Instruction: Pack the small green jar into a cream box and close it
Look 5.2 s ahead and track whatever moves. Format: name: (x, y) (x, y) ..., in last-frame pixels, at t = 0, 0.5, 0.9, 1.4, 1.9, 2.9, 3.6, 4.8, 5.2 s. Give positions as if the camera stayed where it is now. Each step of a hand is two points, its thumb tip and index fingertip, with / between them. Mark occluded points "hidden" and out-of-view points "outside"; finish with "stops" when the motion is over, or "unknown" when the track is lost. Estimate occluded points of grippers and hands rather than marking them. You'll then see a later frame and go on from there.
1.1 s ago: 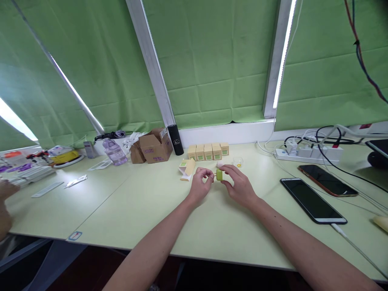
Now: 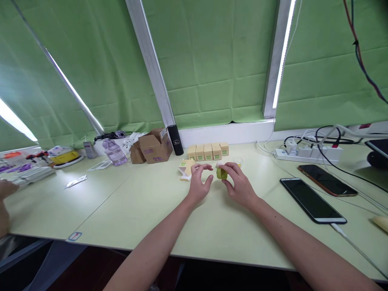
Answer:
small green jar: (221, 173) (219, 173) (218, 173) (218, 173) (218, 173) (218, 172) (222, 172) (208, 167) (207, 168)
left hand: (212, 176)/(212, 170) (216, 180)/(217, 169) (216, 179)/(216, 168) (215, 178)/(216, 168) (216, 178)/(216, 168) (217, 177)/(216, 168) (216, 180)/(218, 166) (211, 172)/(206, 162) (211, 173)/(205, 163)
right hand: (226, 179)/(218, 167) (223, 178)/(218, 172) (224, 178)/(216, 174) (223, 178)/(214, 174) (224, 178)/(217, 175) (224, 177)/(216, 173) (228, 166)/(226, 175) (226, 171)/(223, 167) (223, 166)/(219, 164)

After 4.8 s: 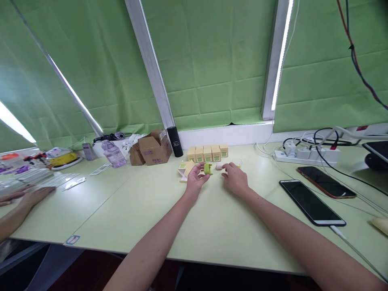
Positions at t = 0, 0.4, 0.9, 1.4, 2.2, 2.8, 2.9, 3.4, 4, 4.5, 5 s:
small green jar: (207, 169) (207, 170) (207, 169) (208, 170) (209, 171) (209, 171) (209, 172) (212, 173) (213, 175) (215, 174) (215, 170)
small white insert: (219, 167) (222, 165) (226, 164) (222, 169) (226, 172) (222, 168) (222, 169) (217, 173) stops
left hand: (211, 174)/(205, 164) (211, 175)/(205, 165) (211, 175)/(204, 165) (211, 176)/(205, 165) (212, 178)/(207, 167) (212, 179)/(207, 167) (212, 179)/(208, 167) (214, 181)/(211, 169) (215, 182)/(212, 171) (215, 180)/(213, 168) (216, 178)/(216, 165)
right hand: (226, 173)/(222, 169) (222, 168)/(218, 166) (225, 160)/(221, 165) (224, 167)/(222, 167) (220, 174)/(223, 170) (222, 171)/(222, 166) (220, 170)/(221, 168) (217, 172)/(217, 173) stops

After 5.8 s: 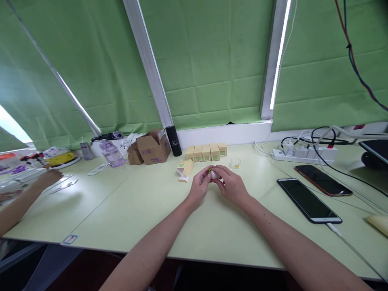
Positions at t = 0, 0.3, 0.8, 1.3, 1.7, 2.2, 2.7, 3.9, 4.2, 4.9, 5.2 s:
right hand: (216, 177)/(211, 171) (216, 177)/(210, 172) (215, 176)/(210, 172) (218, 178)/(211, 171) (218, 178)/(212, 175) (218, 178)/(211, 175) (218, 179)/(210, 170) (219, 168)/(221, 165) (218, 167)/(219, 168) (219, 167)/(218, 172) (227, 167)/(227, 167)

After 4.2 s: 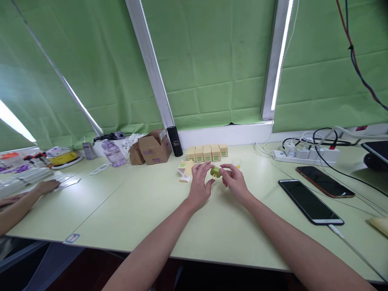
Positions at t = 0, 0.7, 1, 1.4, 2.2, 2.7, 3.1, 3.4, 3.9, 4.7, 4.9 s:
small green jar: (215, 171) (215, 174) (214, 171) (209, 169) (205, 165) (205, 166) (206, 166) (208, 167) (210, 169) (212, 171) (213, 172)
clear plastic cover with yellow sticker: (236, 164) (236, 164) (237, 164) (237, 165) (228, 169) (225, 171) (222, 176) (218, 177) stops
left hand: (211, 179)/(215, 167) (212, 178)/(215, 170) (213, 176)/(211, 168) (210, 172)/(207, 168) (205, 166)/(203, 166) (205, 166)/(205, 167) (205, 167)/(205, 167) (207, 167)/(207, 168) (209, 169)/(209, 170) (212, 172)/(211, 170) (212, 172)/(211, 171)
right hand: (220, 168)/(220, 169) (220, 167)/(219, 172) (228, 168)/(228, 168) (240, 170)/(239, 160) (232, 168)/(231, 162) (227, 166)/(228, 166) (219, 175)/(223, 170) (215, 181)/(219, 170) stops

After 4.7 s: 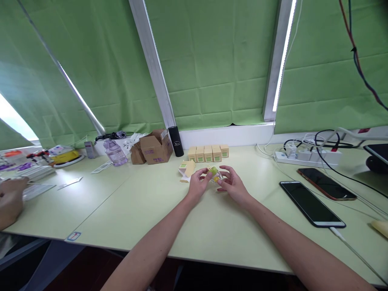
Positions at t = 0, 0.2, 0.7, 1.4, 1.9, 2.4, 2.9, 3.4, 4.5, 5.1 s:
small green jar: (213, 171) (214, 172) (216, 175) (219, 172) (222, 171) (219, 173) (215, 176) (216, 180) stops
clear plastic cover with yellow sticker: (218, 178) (218, 179) (219, 179) (221, 175) (224, 173) (221, 176) (216, 179) (217, 184) stops
left hand: (213, 172)/(212, 171) (213, 173)/(212, 172) (214, 173)/(212, 171) (211, 171)/(211, 169) (211, 171)/(212, 170) (218, 180)/(214, 168) (215, 183)/(215, 171) (218, 186)/(218, 176) (189, 172)/(183, 166) (192, 169)/(187, 161)
right hand: (216, 180)/(220, 169) (216, 180)/(220, 168) (216, 179)/(219, 168) (225, 172)/(223, 168) (227, 170)/(226, 165) (219, 179)/(226, 164) (223, 180)/(226, 166) (226, 176)/(229, 166) stops

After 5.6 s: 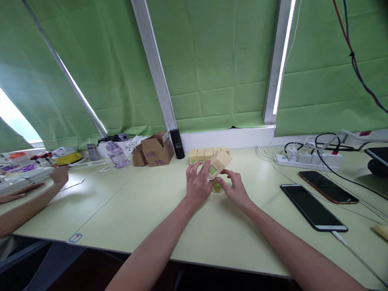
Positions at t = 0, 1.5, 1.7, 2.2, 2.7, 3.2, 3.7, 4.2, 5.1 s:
cream box with green label: (218, 164) (216, 179) (217, 179) (211, 168) (210, 170) (215, 172) (217, 175) stops
left hand: (212, 177)/(212, 164) (207, 178)/(210, 171) (209, 179)/(210, 172) (212, 178)/(205, 165) (208, 172)/(199, 161) (210, 173)/(205, 164) (215, 181)/(213, 169) stops
right hand: (217, 177)/(218, 173) (228, 182)/(224, 167) (229, 179)/(228, 165) (229, 179)/(229, 165) (225, 180)/(224, 167) (225, 181)/(218, 172) (225, 178)/(221, 169) (222, 180)/(220, 170) (223, 176)/(222, 170)

